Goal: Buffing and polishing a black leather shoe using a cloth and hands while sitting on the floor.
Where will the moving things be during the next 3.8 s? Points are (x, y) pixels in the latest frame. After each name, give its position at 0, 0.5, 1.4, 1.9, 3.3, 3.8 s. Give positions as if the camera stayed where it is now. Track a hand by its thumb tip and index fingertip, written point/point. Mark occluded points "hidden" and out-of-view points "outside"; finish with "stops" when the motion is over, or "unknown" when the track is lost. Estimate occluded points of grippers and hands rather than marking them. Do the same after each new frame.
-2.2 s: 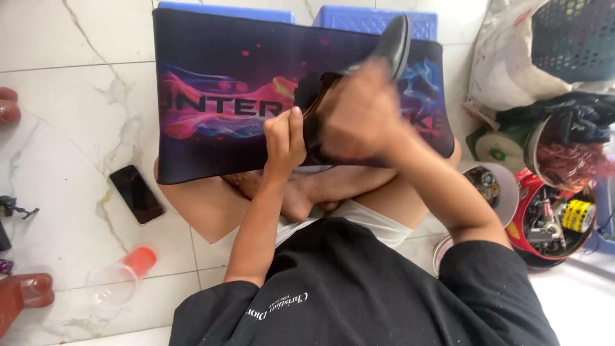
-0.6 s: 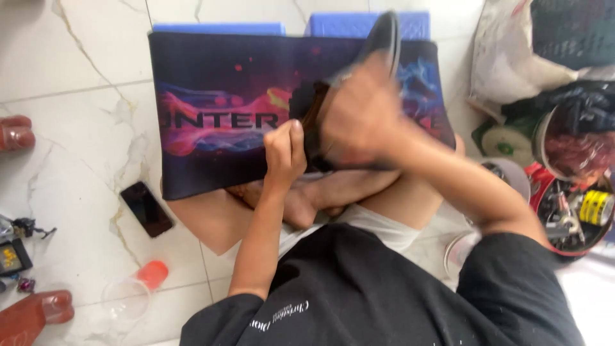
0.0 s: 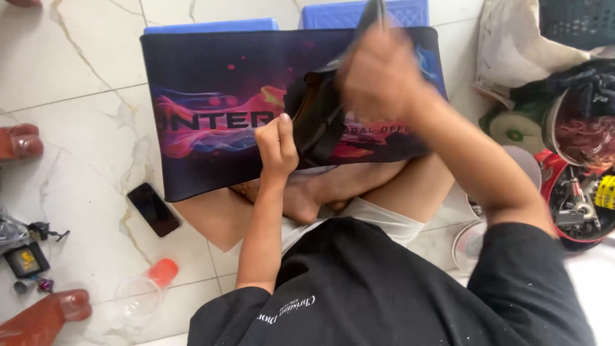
black leather shoe: (332, 94) (338, 89) (340, 74) (332, 84) (339, 119) (317, 101)
black shoe brush: hidden hidden hidden hidden (424, 32) (440, 30)
left hand: (281, 114)/(286, 146) (284, 116)/(287, 149) (288, 115)/(290, 135) (282, 112)/(283, 136) (280, 130)/(270, 160) (321, 163)/(314, 169)
right hand: (345, 91)/(345, 89) (336, 98)/(338, 101) (330, 89)/(330, 98) (339, 91)/(345, 97) outside/(417, 6) outside

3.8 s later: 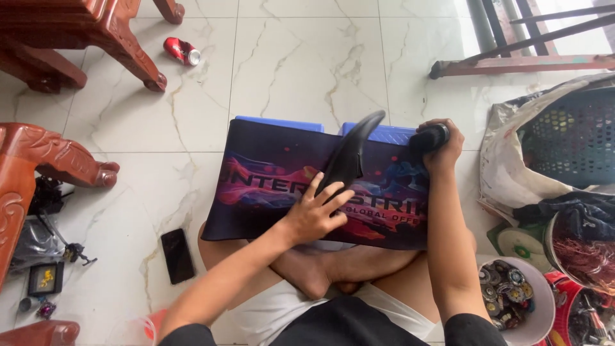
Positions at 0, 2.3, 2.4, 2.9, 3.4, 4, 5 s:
black leather shoe: (346, 163) (320, 149) (331, 138) (328, 144) (333, 132) (332, 126) (335, 138)
left hand: (343, 206)/(338, 211) (297, 157)/(306, 149) (297, 157)/(306, 149) (297, 155)/(310, 149) (297, 149)/(310, 143) (296, 149)/(309, 140) (298, 153)/(312, 146)
right hand: (449, 123)/(429, 124) (321, 137)/(324, 139) (307, 157)/(312, 160) (311, 173)/(311, 178) (306, 153)/(305, 159) (309, 157)/(315, 155) (312, 163)/(317, 163)

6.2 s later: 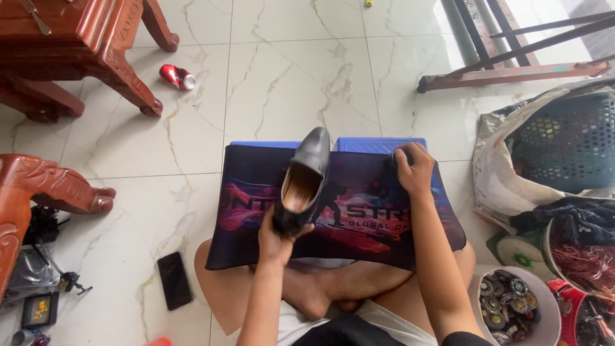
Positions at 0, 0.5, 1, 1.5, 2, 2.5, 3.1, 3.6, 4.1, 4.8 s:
black leather shoe: (303, 181) (303, 197) (293, 190) stops
black shoe brush: (401, 160) (380, 178) (322, 199) (326, 193) stops
Counter-Strike desk mat: (336, 206) (336, 206) (336, 206) (333, 205) (334, 204) (335, 199) (335, 199) (333, 199) (330, 200) (324, 200)
left hand: (273, 202)/(285, 203) (282, 246)/(283, 216) (272, 241)/(277, 220) (246, 205)/(241, 194) (269, 141)/(265, 141) (267, 137)/(262, 141) (266, 129)/(261, 141) (264, 133)/(258, 142) (184, 228)/(171, 225) (189, 271)/(163, 281)
right hand: (398, 150)/(396, 152) (386, 165)/(373, 154) (321, 172)/(324, 168) (386, 171)/(396, 152) (383, 167)/(395, 160) (384, 146)/(395, 148) (380, 127)/(394, 135) (393, 126)/(404, 140) (400, 121)/(407, 138) (402, 122)/(407, 135)

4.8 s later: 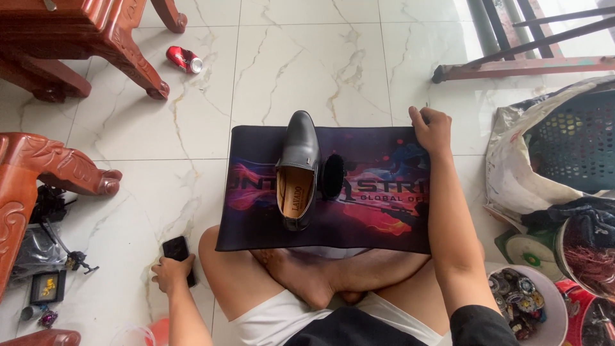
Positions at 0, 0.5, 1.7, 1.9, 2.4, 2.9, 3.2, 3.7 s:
black smartphone: (179, 259) (177, 259) (124, 48) (114, 50) (171, 263) (166, 285) (166, 285) (181, 289)
left hand: (192, 256)/(167, 264) (190, 253)/(165, 257) (154, 37)/(68, 7) (148, 37)/(58, 9) (182, 247)/(151, 234) (181, 276)/(153, 262) (178, 275)/(150, 280) (183, 242)/(161, 238)

